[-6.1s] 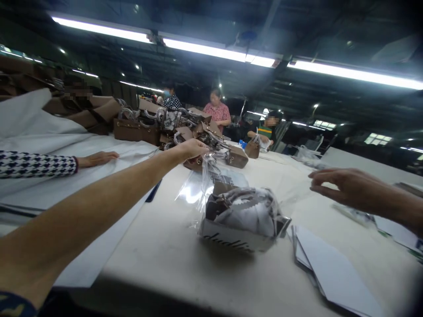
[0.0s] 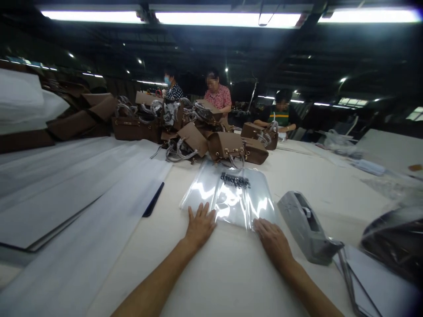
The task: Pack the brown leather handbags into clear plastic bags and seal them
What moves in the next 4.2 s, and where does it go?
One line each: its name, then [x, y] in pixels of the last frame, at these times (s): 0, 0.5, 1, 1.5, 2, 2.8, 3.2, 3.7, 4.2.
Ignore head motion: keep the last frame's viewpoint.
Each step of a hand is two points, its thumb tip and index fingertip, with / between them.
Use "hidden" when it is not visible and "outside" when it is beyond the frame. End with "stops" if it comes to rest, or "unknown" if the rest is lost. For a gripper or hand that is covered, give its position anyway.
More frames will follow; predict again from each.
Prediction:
printed cardboard insert: hidden hidden hidden hidden hidden [408, 298] outside outside outside
left hand: [216, 223]/[216, 210] [221, 226]/[223, 212] [229, 222]/[232, 222] [246, 219]/[240, 213] [227, 207]/[223, 211] [242, 200]/[242, 197] stops
right hand: [265, 231]/[256, 222] [279, 261]/[272, 248] [259, 232]/[256, 235] [252, 218]/[255, 221] [254, 219]/[251, 222] [338, 277]/[341, 273] [387, 309]/[400, 307] outside outside

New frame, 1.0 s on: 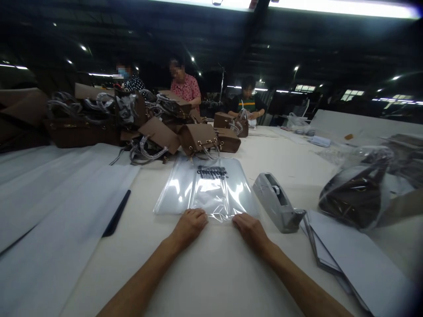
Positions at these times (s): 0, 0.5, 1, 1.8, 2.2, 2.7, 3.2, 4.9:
printed cardboard insert: hidden hidden hidden [351, 248] [362, 256] [353, 260] [388, 241] hidden
left hand: [205, 220]/[208, 218] [220, 212]/[215, 208] [201, 205]/[199, 210] [214, 195]/[214, 191] [214, 195]/[214, 192] [212, 194]/[212, 191] stops
right hand: [235, 221]/[233, 225] [227, 210]/[230, 212] [227, 211]/[226, 214] [302, 246]/[304, 241] [338, 257]/[347, 251] [336, 284]/[347, 269] [417, 269]/[418, 264] unknown

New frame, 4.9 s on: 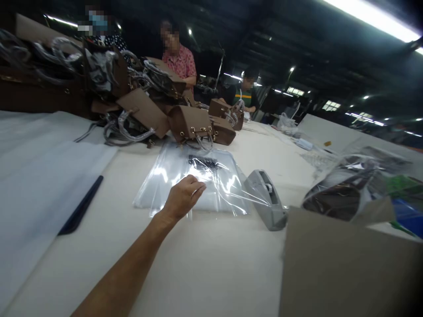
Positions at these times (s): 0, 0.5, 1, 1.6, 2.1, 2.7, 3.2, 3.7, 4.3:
clear plastic bag with black logo: [202, 180] [204, 180] [194, 175] [198, 180] [200, 181] [193, 178] [193, 180] [192, 180] [191, 177]
printed cardboard insert: hidden [220, 209] [200, 156] [195, 160] stops
left hand: [205, 188]/[207, 186] [206, 189]/[207, 188] [199, 184]/[201, 185] [196, 183]/[194, 187] [196, 182]/[196, 181] [194, 189]/[197, 177] [201, 210]/[201, 194] [201, 199]/[199, 185] [189, 186]/[191, 187]

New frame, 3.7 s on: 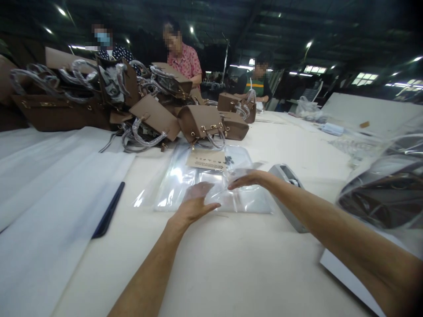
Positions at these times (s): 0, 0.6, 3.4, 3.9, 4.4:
plain cardboard sheet: hidden hidden hidden [249, 253] [236, 231]
left hand: [217, 200]/[214, 186] [203, 187]/[205, 188] [208, 189]/[210, 187] [209, 197]/[217, 188] [209, 195]/[217, 192]

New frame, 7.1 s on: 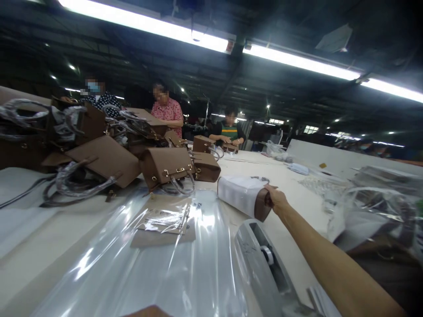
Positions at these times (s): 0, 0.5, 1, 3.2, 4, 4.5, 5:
clear plastic bag with black logo: hidden outside outside outside outside [107, 315] outside
brown handbag wrapped in white foam: [243, 195] [210, 188] hidden hidden hidden hidden hidden
right hand: [266, 184]/[264, 188] [259, 167]/[254, 178] unknown

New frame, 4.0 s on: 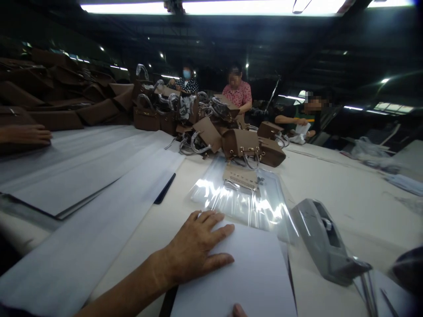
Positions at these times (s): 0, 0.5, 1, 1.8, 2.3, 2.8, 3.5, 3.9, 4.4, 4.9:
clear plastic bag with black logo: [241, 198] [241, 195] [240, 194] [239, 190] [236, 195] [233, 197] [237, 193] [230, 195] [234, 195] [229, 195]
brown handbag wrapped in white foam: [228, 282] [238, 246] [232, 243] stops
white card sheet: [238, 273] [244, 241] [235, 239] stops
left hand: [233, 264]/[237, 230] [225, 242]/[230, 220] [220, 197]/[223, 196] [221, 199]/[221, 200] [218, 190]/[215, 194] [193, 186]/[194, 184] [223, 181]/[217, 187] [202, 180]/[197, 186] [223, 177]/[213, 183] [189, 186]/[187, 194]

